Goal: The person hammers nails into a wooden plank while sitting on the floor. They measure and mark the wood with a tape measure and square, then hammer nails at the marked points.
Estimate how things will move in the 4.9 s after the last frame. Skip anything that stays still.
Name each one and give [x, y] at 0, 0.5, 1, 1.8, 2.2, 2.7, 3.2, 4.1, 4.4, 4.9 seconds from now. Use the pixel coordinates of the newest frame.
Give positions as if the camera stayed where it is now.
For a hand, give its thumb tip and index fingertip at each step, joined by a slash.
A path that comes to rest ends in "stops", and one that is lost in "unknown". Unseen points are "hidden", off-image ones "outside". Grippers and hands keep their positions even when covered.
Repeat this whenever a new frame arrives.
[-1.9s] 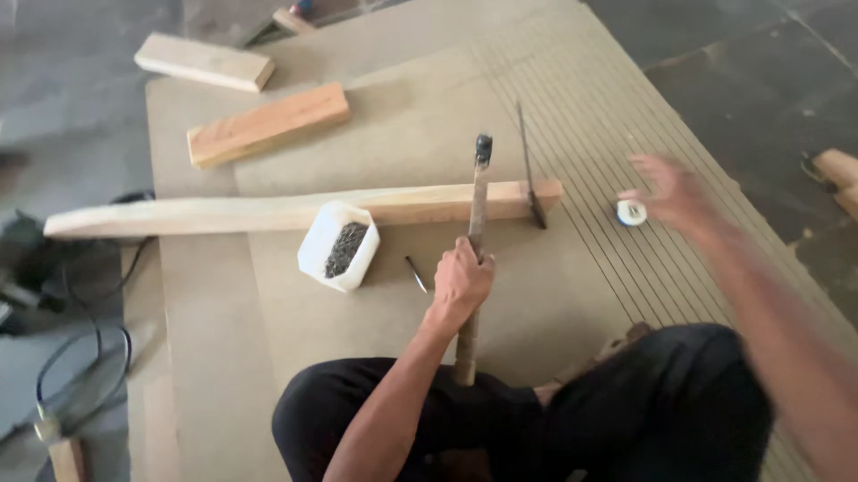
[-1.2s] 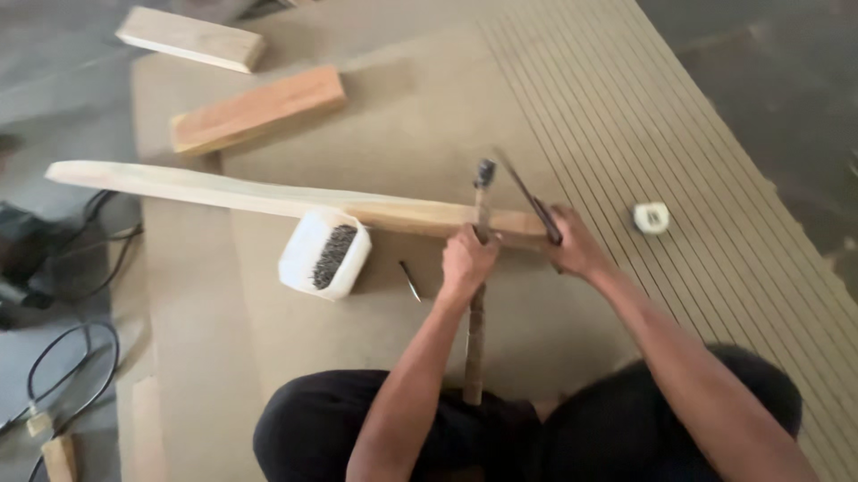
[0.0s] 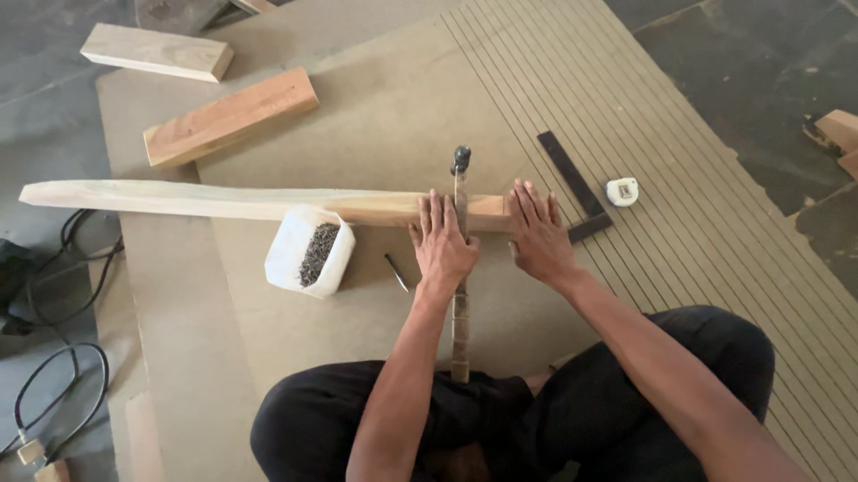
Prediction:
wooden-handled hammer: [461, 244] [469, 244] [468, 238] [469, 237] [481, 225] [484, 230] [466, 238] [479, 233] [476, 243] [489, 245]
long curved pale wooden plank: [302, 204] [282, 240] [294, 221] [282, 216] [285, 214] [291, 218] [314, 221] [338, 221] stops
small steel nails: hidden hidden hidden hidden hidden [336, 245] [533, 287] [506, 207] [509, 215] [511, 219]
left hand: [473, 241]/[446, 195] [476, 244]/[451, 192] [476, 245]/[447, 195] [466, 235]/[444, 191] [480, 243]/[459, 197] [483, 240]/[460, 195] [471, 253]/[460, 203] [493, 243]/[472, 219] [491, 245]/[468, 212] [501, 252]/[491, 207]
right hand: [515, 246]/[515, 196] [524, 233]/[515, 179] [519, 241]/[514, 184] [352, 253]/[331, 259] [344, 274]/[342, 276] [339, 254]/[342, 250] [531, 291]/[533, 284] [510, 208]/[511, 208] [511, 213]/[511, 211] [510, 218]/[513, 205]

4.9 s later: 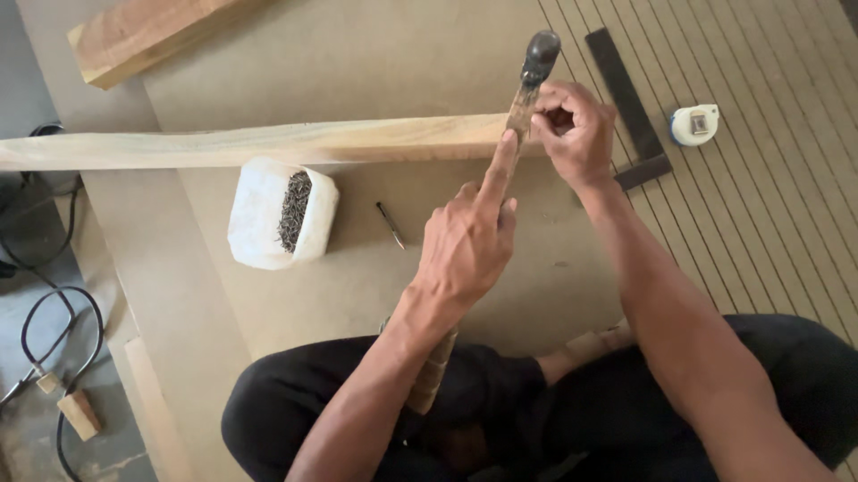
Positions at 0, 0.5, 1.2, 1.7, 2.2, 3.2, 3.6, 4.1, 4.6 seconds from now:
wooden-handled hammer: [491, 201] [484, 226] [506, 173] [454, 211] [446, 247] [462, 225] stops
small steel nails: [536, 115] [538, 114] hidden hidden hidden [536, 133] stops
left hand: [508, 210]/[499, 133] [503, 214]/[504, 140] [515, 212]/[510, 138] [476, 194]/[459, 120] [465, 244]/[453, 243] [477, 232]/[465, 237] stops
right hand: [535, 111]/[543, 91] [540, 105]/[559, 90] [567, 96]/[580, 76] [561, 141]/[560, 143] [548, 168]/[548, 165] [542, 130]/[541, 129] [539, 130]/[540, 128] [535, 133]/[538, 132] [532, 135]/[533, 134]

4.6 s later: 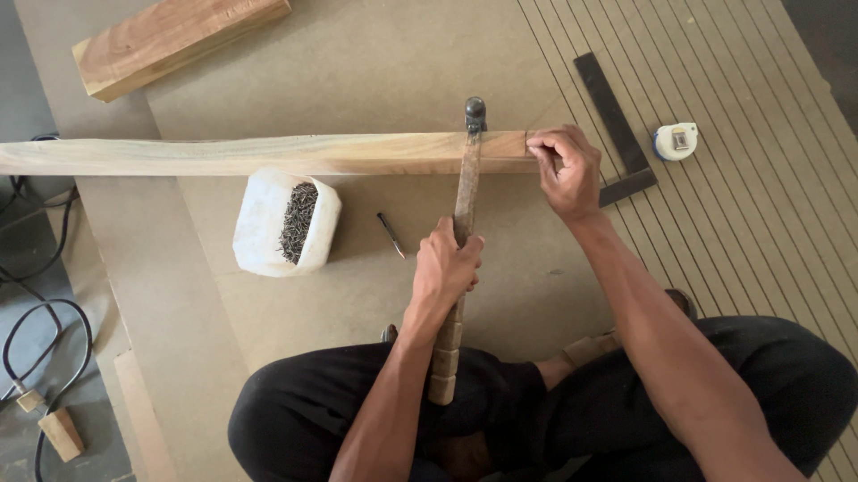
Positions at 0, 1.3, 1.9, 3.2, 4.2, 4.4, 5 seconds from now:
wooden-handled hammer: [463, 232] [498, 247] [501, 273] [492, 306] stops
long curved pale wooden plank: [284, 154] [284, 154] [284, 154] [284, 154] [284, 154] [284, 154] [224, 164]
white plastic container of nails: [287, 222] [287, 222] [287, 222] [287, 222] [287, 222] [287, 222] [264, 205]
small steel nails: [531, 145] [551, 141] hidden hidden [477, 238] hidden hidden
left hand: [477, 236]/[465, 240] [516, 276]/[491, 258] [524, 290]/[493, 270] [481, 280]/[460, 259] [440, 224]/[466, 223] [422, 217]/[440, 213] [326, 231]/[304, 218]
right hand: [532, 144]/[533, 142] [547, 143]/[571, 128] [572, 144]/[584, 128] [558, 231]/[562, 225] [479, 269]/[482, 249] [478, 259]/[482, 241] [530, 177]/[568, 118]

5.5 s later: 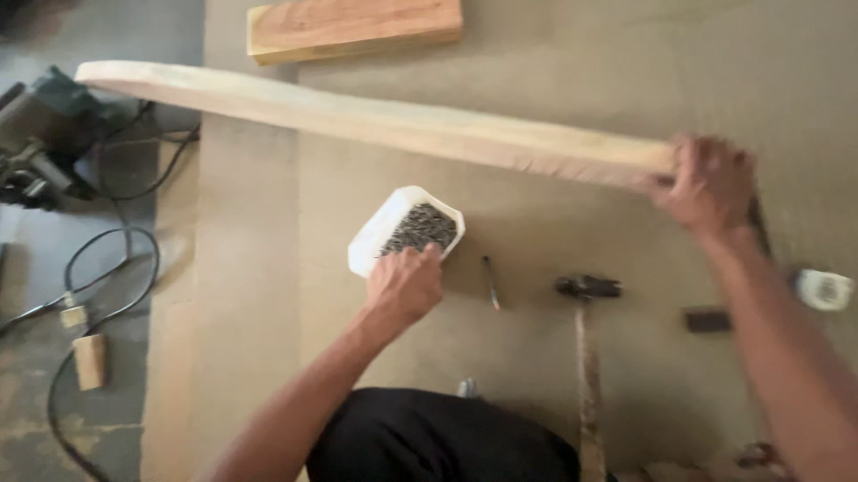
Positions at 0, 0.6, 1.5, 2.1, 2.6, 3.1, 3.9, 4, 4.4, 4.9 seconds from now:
long curved pale wooden plank: [422, 130] [418, 93] stops
black try square: [753, 268] [753, 268] [753, 268] [703, 179] [757, 170] [745, 165] [671, 143] [645, 132] [702, 107] [702, 107]
white and blue tape measure: [823, 289] [823, 289] [823, 289] [823, 289] [823, 289] [823, 289] [823, 289] [823, 289] [792, 179] [744, 163]
white plastic container of nails: [406, 233] [412, 238] [427, 128] [455, 131] [481, 117] stops
black and silver pen: [491, 283] [491, 283] [491, 283] [491, 283] [495, 297] [487, 284] [484, 287] [482, 290] [478, 270] [490, 271]
left hand: [430, 269]/[428, 265] [439, 276]/[438, 260] [426, 153]/[426, 156] [435, 166]/[452, 130] [486, 316]/[486, 292] [482, 307]/[481, 292] [478, 313]/[479, 297] [479, 315]/[480, 300] [474, 294]/[477, 282] [484, 293]/[484, 279]
right hand: [644, 178]/[687, 149] [676, 157]/[732, 110] [687, 293]/[703, 236] [678, 250]/[691, 208] [660, 249]/[694, 220] [673, 240]/[692, 215] [614, 169]/[679, 142] [620, 157]/[685, 129] [715, 181]/[781, 170] [685, 194]/[755, 171]

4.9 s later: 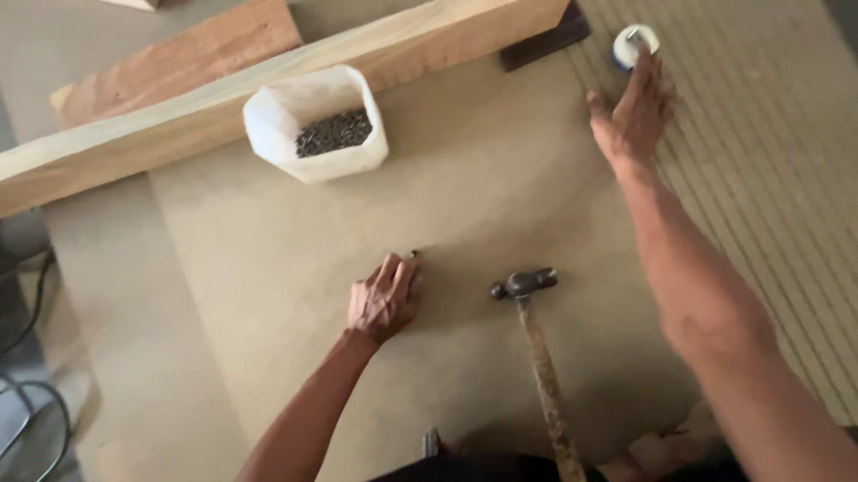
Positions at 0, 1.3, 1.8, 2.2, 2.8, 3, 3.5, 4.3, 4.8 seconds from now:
white and blue tape measure: [635, 46] outside stops
black and silver pen: [412, 258] [410, 246] [571, 159] hidden hidden hidden hidden hidden hidden
long tan wooden plank: hidden outside outside outside outside outside outside [840, 293] [810, 341]
left hand: [421, 277]/[416, 262] [388, 247]/[384, 231] [469, 166]/[460, 147] outside outside outside [610, 165]/[608, 118] [472, 271]/[468, 251] [467, 243]/[461, 222]
right hand: [593, 94]/[653, 47] [794, 262]/[788, 223] outside outside outside outside outside [797, 216]/[791, 203] [533, 328]/[521, 273]

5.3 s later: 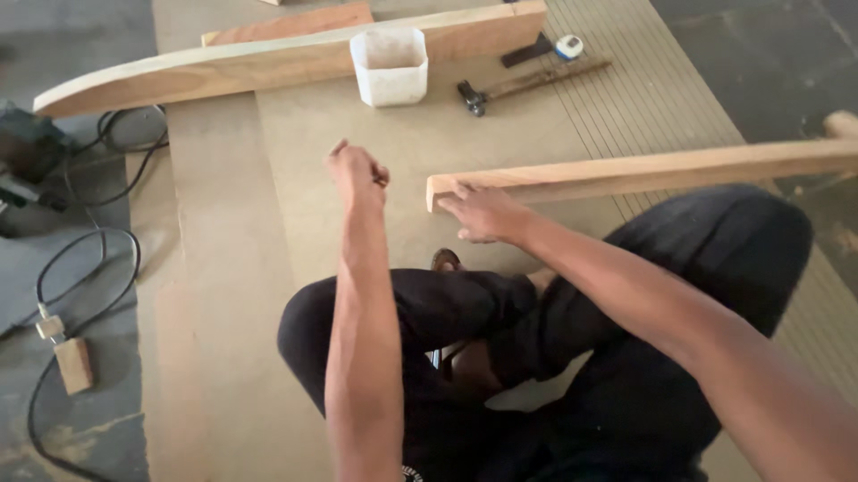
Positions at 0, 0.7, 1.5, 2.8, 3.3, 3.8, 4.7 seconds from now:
white and blue tape measure: [568, 47] [568, 47] [521, 71] [512, 156] [509, 158] [510, 161] [507, 165]
black and silver pen: hidden [399, 124] [409, 131] [389, 148] [439, 161] [442, 168] [441, 171]
long tan wooden plank: [690, 166] [603, 155] stops
left hand: [358, 155]/[342, 137] [391, 100]/[404, 92] [429, 120]/[432, 127] [403, 134]/[411, 159] [459, 166]/[458, 163] [458, 173]/[456, 172] [457, 173]/[456, 172]
right hand: [464, 235]/[442, 199] [527, 80]/[527, 69] [512, 99]/[525, 68] [506, 176]/[514, 171] [502, 178]/[508, 177] [504, 181]/[509, 179] [501, 186]/[506, 182]

